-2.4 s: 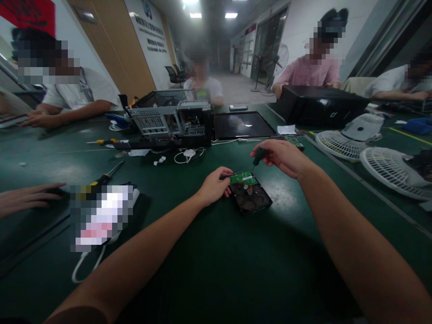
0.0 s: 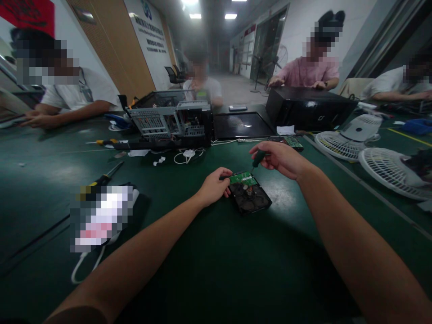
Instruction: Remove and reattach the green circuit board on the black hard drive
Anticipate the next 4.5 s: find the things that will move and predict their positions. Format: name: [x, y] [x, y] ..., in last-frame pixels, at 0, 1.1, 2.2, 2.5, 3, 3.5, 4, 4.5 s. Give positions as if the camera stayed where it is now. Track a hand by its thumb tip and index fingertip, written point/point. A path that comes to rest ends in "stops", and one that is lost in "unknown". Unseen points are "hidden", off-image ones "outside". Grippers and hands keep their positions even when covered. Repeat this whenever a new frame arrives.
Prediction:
screwdriver with dark green handle: [257, 160] [257, 159] [254, 159] [255, 159] [263, 152] [310, 135] [305, 163] [302, 164]
right hand: [258, 147]/[252, 153] [258, 143]/[253, 149] [254, 145]/[253, 150] [252, 155]/[253, 151] [263, 146]/[263, 141] [305, 138]/[305, 138] [302, 163]/[304, 160] [299, 163]/[299, 162]

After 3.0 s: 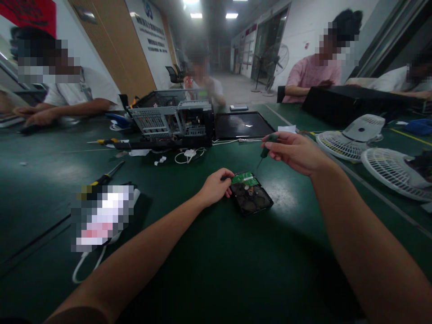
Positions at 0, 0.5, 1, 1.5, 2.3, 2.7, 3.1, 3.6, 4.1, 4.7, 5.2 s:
screwdriver with dark green handle: [265, 152] [312, 135] [306, 163] [304, 164] [265, 178] [262, 181] [264, 180] [270, 177] [271, 175] [273, 175] [278, 163]
right hand: [265, 146]/[265, 141] [307, 138]/[307, 138] [304, 163]/[306, 161] [300, 163]/[301, 162] [257, 180]/[256, 180] [255, 183]/[254, 182] [256, 181]/[255, 182] [270, 178]/[269, 177] [269, 177]/[269, 176] [267, 174]/[268, 174] [277, 153]/[275, 156]

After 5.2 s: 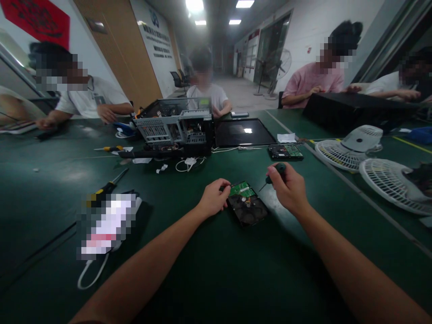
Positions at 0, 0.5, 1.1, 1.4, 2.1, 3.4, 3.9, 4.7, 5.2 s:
screwdriver with dark green handle: [271, 177] [270, 180] [267, 182] [267, 182] [262, 180] [264, 182] stops
left hand: [231, 187]/[232, 185] [232, 185]/[233, 186] [231, 188]/[232, 185] [230, 190]/[231, 185] [231, 190]/[232, 187] [237, 215]/[240, 195] [241, 219]/[240, 200] [241, 220]/[246, 194] [241, 219]/[245, 195]
right hand: [271, 168]/[269, 170] [263, 179]/[266, 173] [260, 183]/[264, 175] [260, 184]/[263, 176] [257, 184]/[265, 165] [261, 185]/[268, 171] [263, 184]/[272, 169] stops

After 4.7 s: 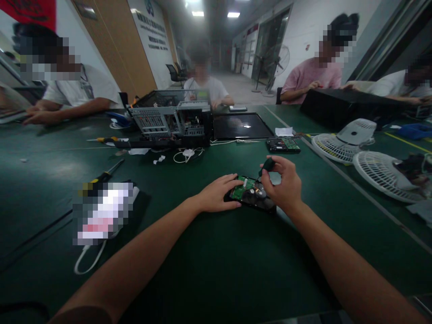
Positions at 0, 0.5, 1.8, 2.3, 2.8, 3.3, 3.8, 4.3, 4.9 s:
screwdriver with dark green handle: [266, 168] [266, 169] [259, 160] [264, 165] [262, 166] stops
left hand: [240, 207]/[245, 183] [240, 207]/[244, 184] [242, 204]/[240, 181] [239, 204]/[240, 181] [239, 203]/[241, 181] [240, 199]/[240, 182] [237, 194]/[240, 182] stops
right hand: [265, 172]/[272, 157] [265, 172]/[272, 157] [255, 166]/[264, 150] [262, 168]/[273, 154] [260, 169]/[269, 156] [262, 170]/[266, 154] [258, 172]/[266, 154] stops

